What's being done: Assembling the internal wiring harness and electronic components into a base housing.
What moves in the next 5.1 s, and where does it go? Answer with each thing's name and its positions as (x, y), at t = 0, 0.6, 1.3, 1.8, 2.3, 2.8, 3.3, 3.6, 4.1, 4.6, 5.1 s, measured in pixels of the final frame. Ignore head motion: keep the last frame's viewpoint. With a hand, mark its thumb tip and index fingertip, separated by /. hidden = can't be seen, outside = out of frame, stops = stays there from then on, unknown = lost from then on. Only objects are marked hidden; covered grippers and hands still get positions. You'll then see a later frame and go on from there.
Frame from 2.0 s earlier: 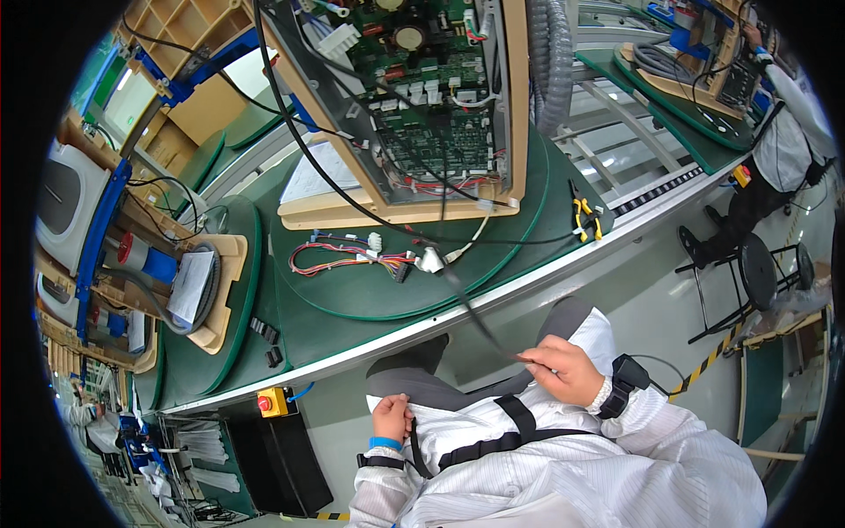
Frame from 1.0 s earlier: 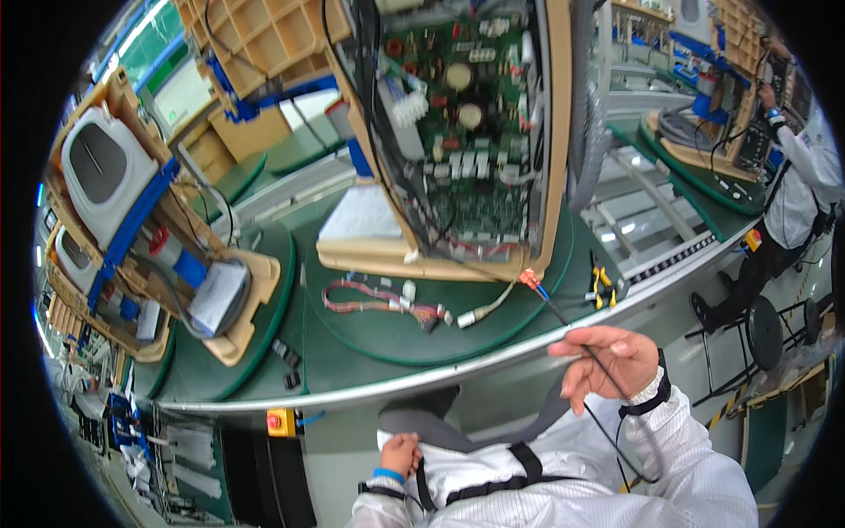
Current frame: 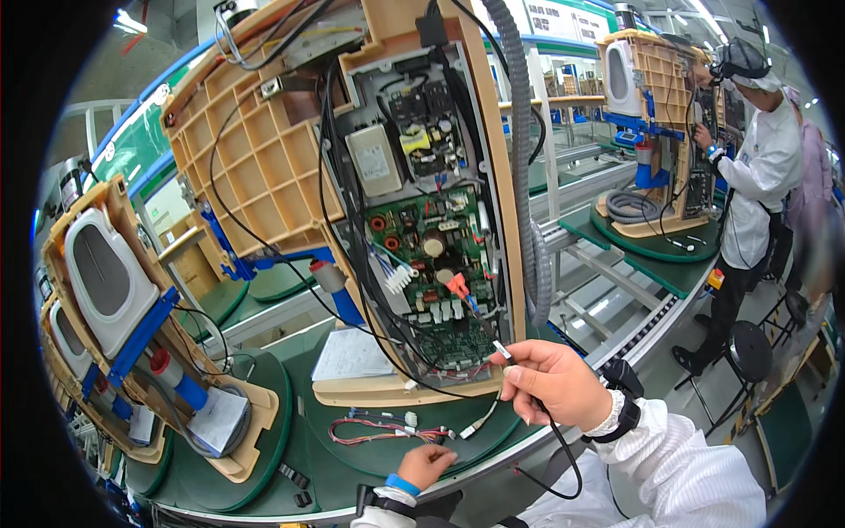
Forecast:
black cable with red terminals: (554, 429) (557, 413) (566, 340) (531, 215) (528, 175) (512, 173) (463, 161) (462, 162) (431, 163) (479, 104) (481, 103)
left hand: (456, 456)/(449, 447) (435, 268)/(451, 258) (424, 159)/(439, 148) (381, 98)/(379, 94) (380, 85)/(376, 81) (379, 88)/(377, 80) (356, 72)/(351, 66) (349, 45)/(331, 52) (362, 36)/(357, 42) (262, 51)/(258, 46) (244, 67)/(247, 63)
right hand: (511, 371)/(493, 361) (505, 365)/(483, 355) (542, 322)/(514, 310) (566, 226)/(543, 220) (563, 177)/(539, 174) (536, 186)/(519, 180) (486, 168)/(469, 163) (478, 163)/(460, 161) (454, 168)/(440, 166) (499, 227)/(473, 220) (503, 228)/(482, 223)

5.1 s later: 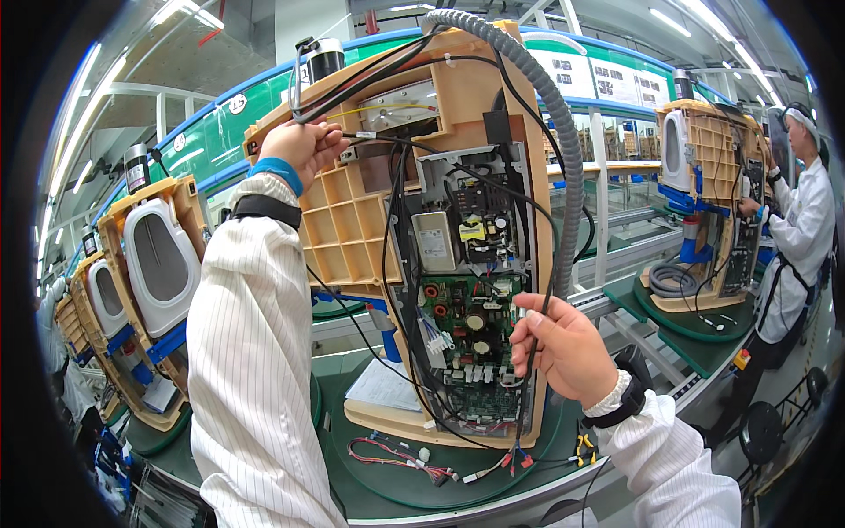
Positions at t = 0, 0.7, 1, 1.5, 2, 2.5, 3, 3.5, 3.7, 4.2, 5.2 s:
black cable with red terminals: (528, 201) (251, 187) (289, 152) (293, 174) (294, 218) (303, 226) (316, 182) (301, 167) (309, 160) (329, 162) (338, 167)
yellow-handled needle-nose pliers: (584, 445) (584, 445) (584, 445) (590, 439) (614, 447) (514, 401) (420, 340) (252, 232) (226, 201) (282, 171) (259, 145)
tan housing with circuit boards: (409, 231) (409, 231) (409, 231) (409, 231) (409, 231) (412, 285) (387, 241) (320, 161) stops
left hand: (316, 121)/(320, 117) (180, 277)/(190, 270) (200, 335)/(213, 323) (198, 377)/(213, 359) (223, 384)/(237, 369) (219, 363)/(228, 353) (215, 248)/(216, 231) (238, 207)/(246, 196) (246, 210)/(255, 196) (225, 206)/(243, 194) (252, 212)/(261, 194)
right hand: (531, 318)/(514, 310) (590, 321)/(582, 303) (595, 438)/(605, 429) (576, 430)/(588, 430) (603, 421)/(602, 404) (525, 382)/(520, 370) (519, 400)/(507, 390) (355, 380)/(342, 371) (315, 353)/(307, 342) (344, 310)/(316, 292) (327, 262)/(305, 260)

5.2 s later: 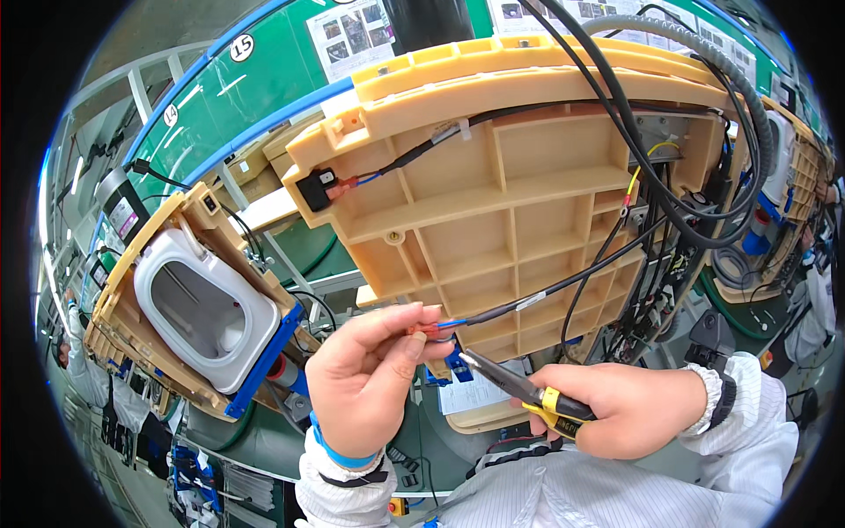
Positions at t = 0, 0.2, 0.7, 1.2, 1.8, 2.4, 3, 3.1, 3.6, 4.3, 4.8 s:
black cable with red terminals: (574, 279) (577, 280) (575, 282) (574, 279) (572, 279) (579, 254) (438, 146) (431, 149) (397, 149) (407, 157) (500, 172)
yellow-handled needle-nose pliers: (544, 400) (541, 406) (524, 393) (511, 388) (513, 391) (517, 378) (446, 196) (456, 194) (425, 179) (402, 213) (449, 266)
left hand: (415, 343)/(418, 304) (423, 349)/(426, 314) (427, 357)/(421, 307) (428, 353)/(406, 302) (422, 349)/(421, 333) (439, 327)/(435, 295) (401, 263)/(384, 213) (336, 264)/(321, 236) (359, 208)/(343, 178) (363, 190)/(361, 172) (337, 220)/(302, 171)
right hand: (580, 435)/(538, 418) (575, 440)/(535, 421) (560, 430)/(525, 407) (540, 423)/(521, 390) (540, 426)/(502, 385) (532, 423)/(485, 361) (485, 261)/(438, 248) (480, 257)/(441, 248) (441, 251)/(421, 245) (402, 288)/(399, 260) (441, 324)/(422, 292)

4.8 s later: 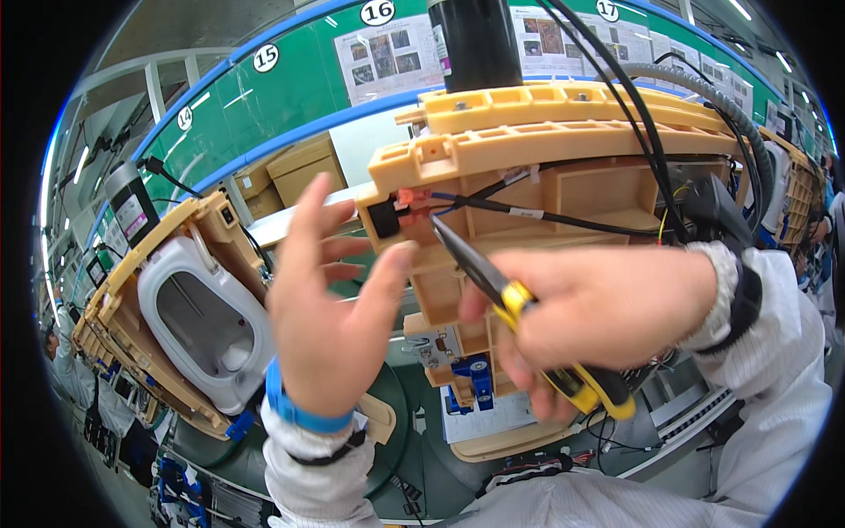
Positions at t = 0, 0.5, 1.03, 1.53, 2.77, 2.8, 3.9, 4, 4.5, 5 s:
black cable with red terminals: (568, 220) (578, 220) (576, 223) (574, 223) (497, 189) (501, 186) (509, 186) (506, 186) (573, 226) (582, 227)
yellow-handled needle-nose pliers: (518, 304) (560, 367) (514, 333) (503, 313) (449, 254) (453, 253) (471, 260) (471, 259) (453, 308) (627, 413)
left hand: (399, 253)/(362, 199) (387, 220)/(397, 196) (383, 230)/(396, 196) (401, 236)/(404, 209) (411, 215)/(386, 150) (414, 214)/(388, 149) (450, 223)/(427, 175) (448, 219)/(426, 177) (433, 222)/(420, 191) (386, 252)/(341, 194)
right hand: (518, 357)/(484, 328) (578, 408)/(520, 380) (515, 373)/(477, 352) (513, 358)/(471, 335) (455, 332)/(484, 350) (465, 334)/(494, 349) (469, 305)/(469, 302) (461, 307)/(463, 302) (427, 320)/(445, 331) (618, 437)/(586, 382)

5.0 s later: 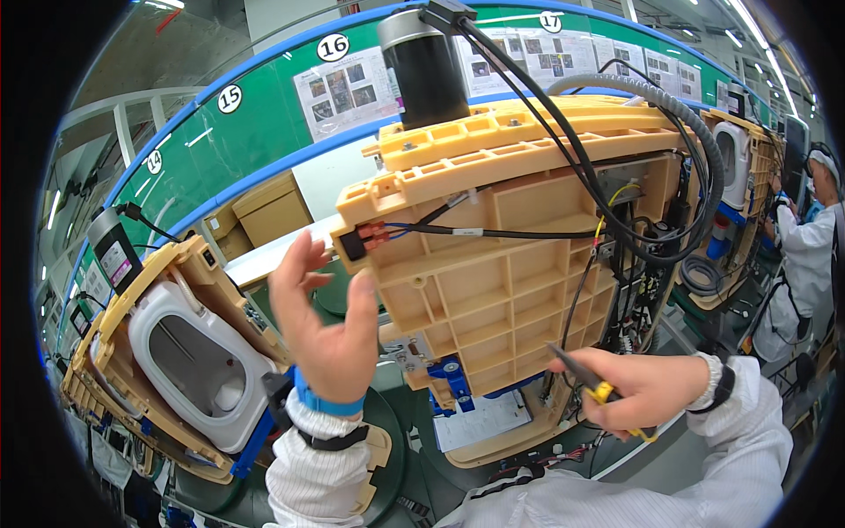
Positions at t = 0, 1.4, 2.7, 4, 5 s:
black cable with red terminals: (528, 235) (580, 195) (617, 180) (637, 153) (636, 135)
yellow-handled needle-nose pliers: (601, 391) (657, 300) (648, 252) (683, 175) (656, 268)
tan housing with circuit boards: (508, 277) (503, 260) (509, 251) stops
left hand: (363, 278)/(320, 232) (433, 243)/(433, 195) (436, 255)/(435, 198) (426, 252)/(423, 199) (409, 244)/(401, 197)
right hand: (596, 412)/(557, 370) (643, 307)/(632, 286) (641, 263)/(632, 243) (668, 183)/(670, 170) (644, 272)/(640, 273)

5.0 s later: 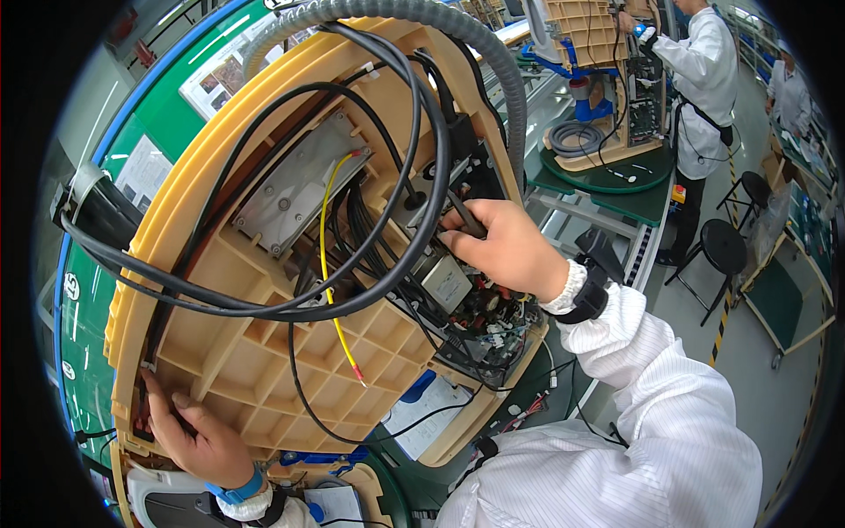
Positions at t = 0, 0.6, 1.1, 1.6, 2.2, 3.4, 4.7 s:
black cable with red terminals: (310, 88) (303, 75) (319, 185) (307, 106) (309, 101) (310, 98) (321, 99)
yellow-handled needle-nose pliers: (469, 220) (460, 242) (426, 165) (415, 87) (428, 108) (462, 238) (428, 88)
left hand: (172, 400)/(143, 370) (176, 404)/(145, 372) (180, 405)/(147, 372) (178, 407)/(145, 372) (353, 439)/(358, 396) (389, 250)/(415, 169) (426, 256)/(431, 183)
right hand: (448, 238)/(451, 236) (442, 251)/(447, 245) (406, 205)/(415, 176) (389, 114)/(386, 87) (385, 131)/(378, 106) (447, 260)/(441, 256) (407, 81)/(403, 68)

